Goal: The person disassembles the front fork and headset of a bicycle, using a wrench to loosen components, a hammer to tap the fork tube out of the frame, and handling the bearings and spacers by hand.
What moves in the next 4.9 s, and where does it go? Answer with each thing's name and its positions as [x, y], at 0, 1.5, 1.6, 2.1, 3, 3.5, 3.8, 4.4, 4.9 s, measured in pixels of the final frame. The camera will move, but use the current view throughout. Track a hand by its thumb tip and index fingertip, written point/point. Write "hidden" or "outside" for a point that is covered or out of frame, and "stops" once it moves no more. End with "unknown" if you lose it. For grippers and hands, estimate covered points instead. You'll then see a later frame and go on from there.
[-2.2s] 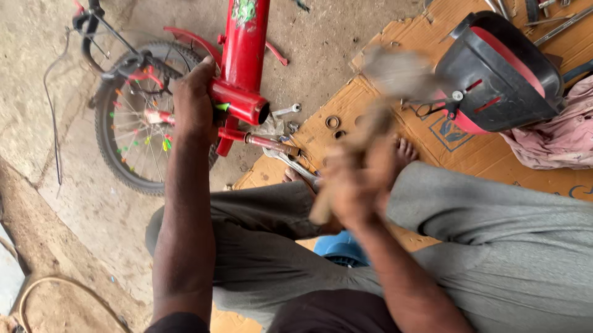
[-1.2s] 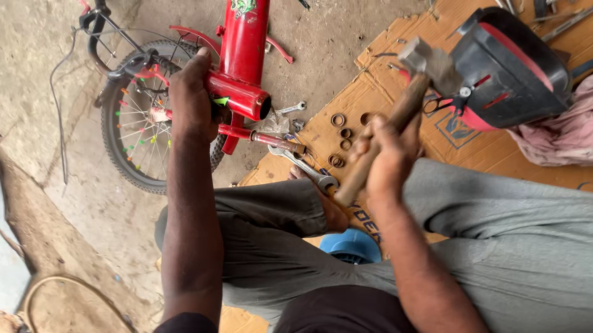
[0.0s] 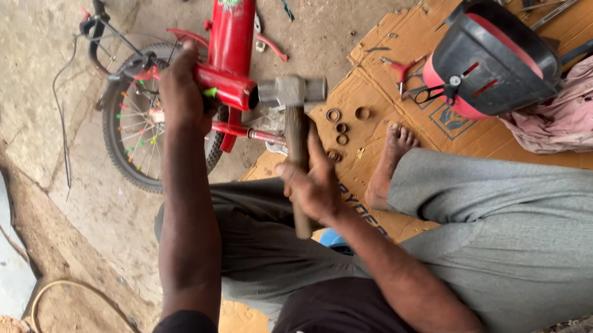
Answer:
red bicycle frame: [231, 37] [231, 27] [231, 25] [227, 20] [239, 23] [237, 20] stops
hammer with wooden handle: [296, 125] [358, 151] [357, 140] [275, 207] [314, 140] [303, 109] [311, 111] [308, 91] [324, 99]
left hand: [189, 43]/[202, 62] [189, 33]/[207, 61] [192, 32]/[213, 68] [188, 35]/[214, 65] [206, 47]/[223, 67] [200, 34]/[219, 56] [204, 41]/[221, 59] [211, 54]/[218, 60] [213, 51]/[219, 65]
right hand: [293, 161]/[310, 109] [305, 169]/[309, 151] [315, 152]/[320, 144] [280, 184]/[285, 177] [305, 145]/[314, 138] [299, 126]/[306, 118] [305, 120]/[309, 116] [293, 130]/[302, 126] [308, 120]/[316, 110]

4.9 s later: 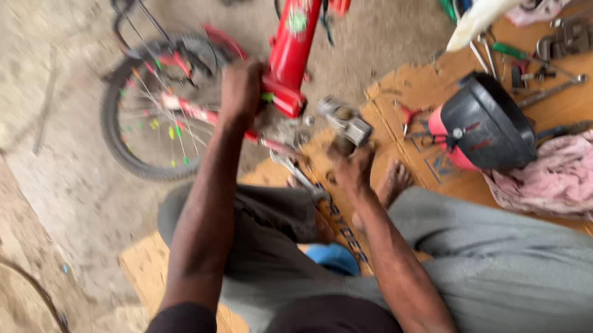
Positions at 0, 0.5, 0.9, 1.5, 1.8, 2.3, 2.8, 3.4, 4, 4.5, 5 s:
red bicycle frame: [293, 44] [292, 45] [290, 46] [294, 49] [292, 47] [301, 52] outside outside outside outside [286, 43]
hammer with wooden handle: [345, 130] [335, 136] [339, 123] [391, 151] [333, 133] [342, 147] [483, 213] [423, 104] [402, 62] [399, 173] [341, 122]
left hand: [262, 65]/[262, 77] [260, 57]/[269, 69] [260, 60]/[268, 72] [261, 68]/[270, 77] [260, 65]/[265, 79] [273, 60]/[279, 75] outside/[299, 5] outside outside outside/[252, 3] [237, 6]/[244, 23]
right hand: [327, 143]/[335, 137] [332, 140]/[343, 144] [327, 143]/[337, 147] [345, 141]/[350, 140] [325, 145]/[332, 142] [321, 158]/[327, 161] [392, 141]/[390, 138] [329, 114]/[337, 118] [325, 93]/[326, 103] [326, 119]/[324, 124] [327, 143]/[339, 143]

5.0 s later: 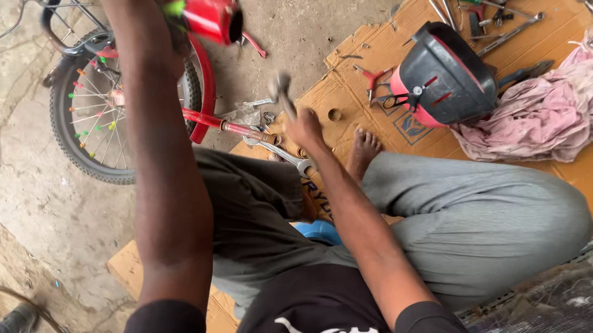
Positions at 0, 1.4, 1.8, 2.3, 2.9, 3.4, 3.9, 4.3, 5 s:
red bicycle frame: [211, 17] [252, 51] [253, 57] [250, 56] [247, 60] [245, 61] [244, 63] [248, 54] [250, 45]
hammer with wooden handle: [286, 100] [305, 145] [305, 145] [305, 145] [305, 145] [305, 145] [305, 145] [271, 121] [162, 196]
metal headset bearing cup: [334, 115] [266, 98] [266, 104] [263, 106] [256, 106] [255, 110] [325, 103] [322, 96] [322, 96]
left hand: outside [228, 59]/[237, 70] [228, 61]/[237, 72] [225, 65]/[235, 73] [223, 69]/[233, 77] [223, 71]/[232, 78] [220, 72]/[231, 77] [222, 69]/[232, 76] [230, 54]/[234, 68]
right hand: [284, 123]/[296, 122] [264, 108]/[274, 87] [261, 110]/[272, 89] [271, 115]/[279, 93] [272, 109]/[272, 96] [285, 99]/[273, 105] [338, 102]/[330, 105] [316, 137]/[320, 120] [340, 134]/[340, 142]

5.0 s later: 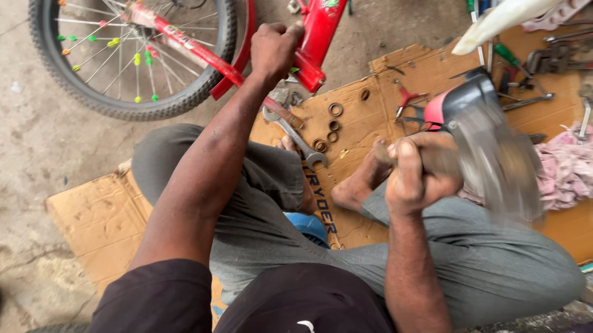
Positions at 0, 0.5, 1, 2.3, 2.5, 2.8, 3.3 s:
red bicycle frame: [322, 26] [334, 28] [326, 28] [356, 19] [359, 22] [373, 19] [348, 5]
hammer with wooden handle: [468, 163] [396, 118] [355, 147] [357, 135] stops
black and pink plastic basket: [463, 106] [463, 106] [463, 106] [491, 79] [504, 80] [514, 41] [514, 41]
left hand: [301, 26]/[293, 41] [320, 46]/[302, 56] [331, 44]/[304, 49] [345, 83]/[327, 101] [350, 80]/[326, 93] [361, 80]/[338, 90] [352, 67]/[332, 79]
right hand: [398, 147]/[395, 155] [351, 122]/[355, 128] [343, 146]/[341, 148] [473, 62]/[471, 64] [543, 39]/[543, 48] [532, 28]/[517, 30] outside/[411, 10]

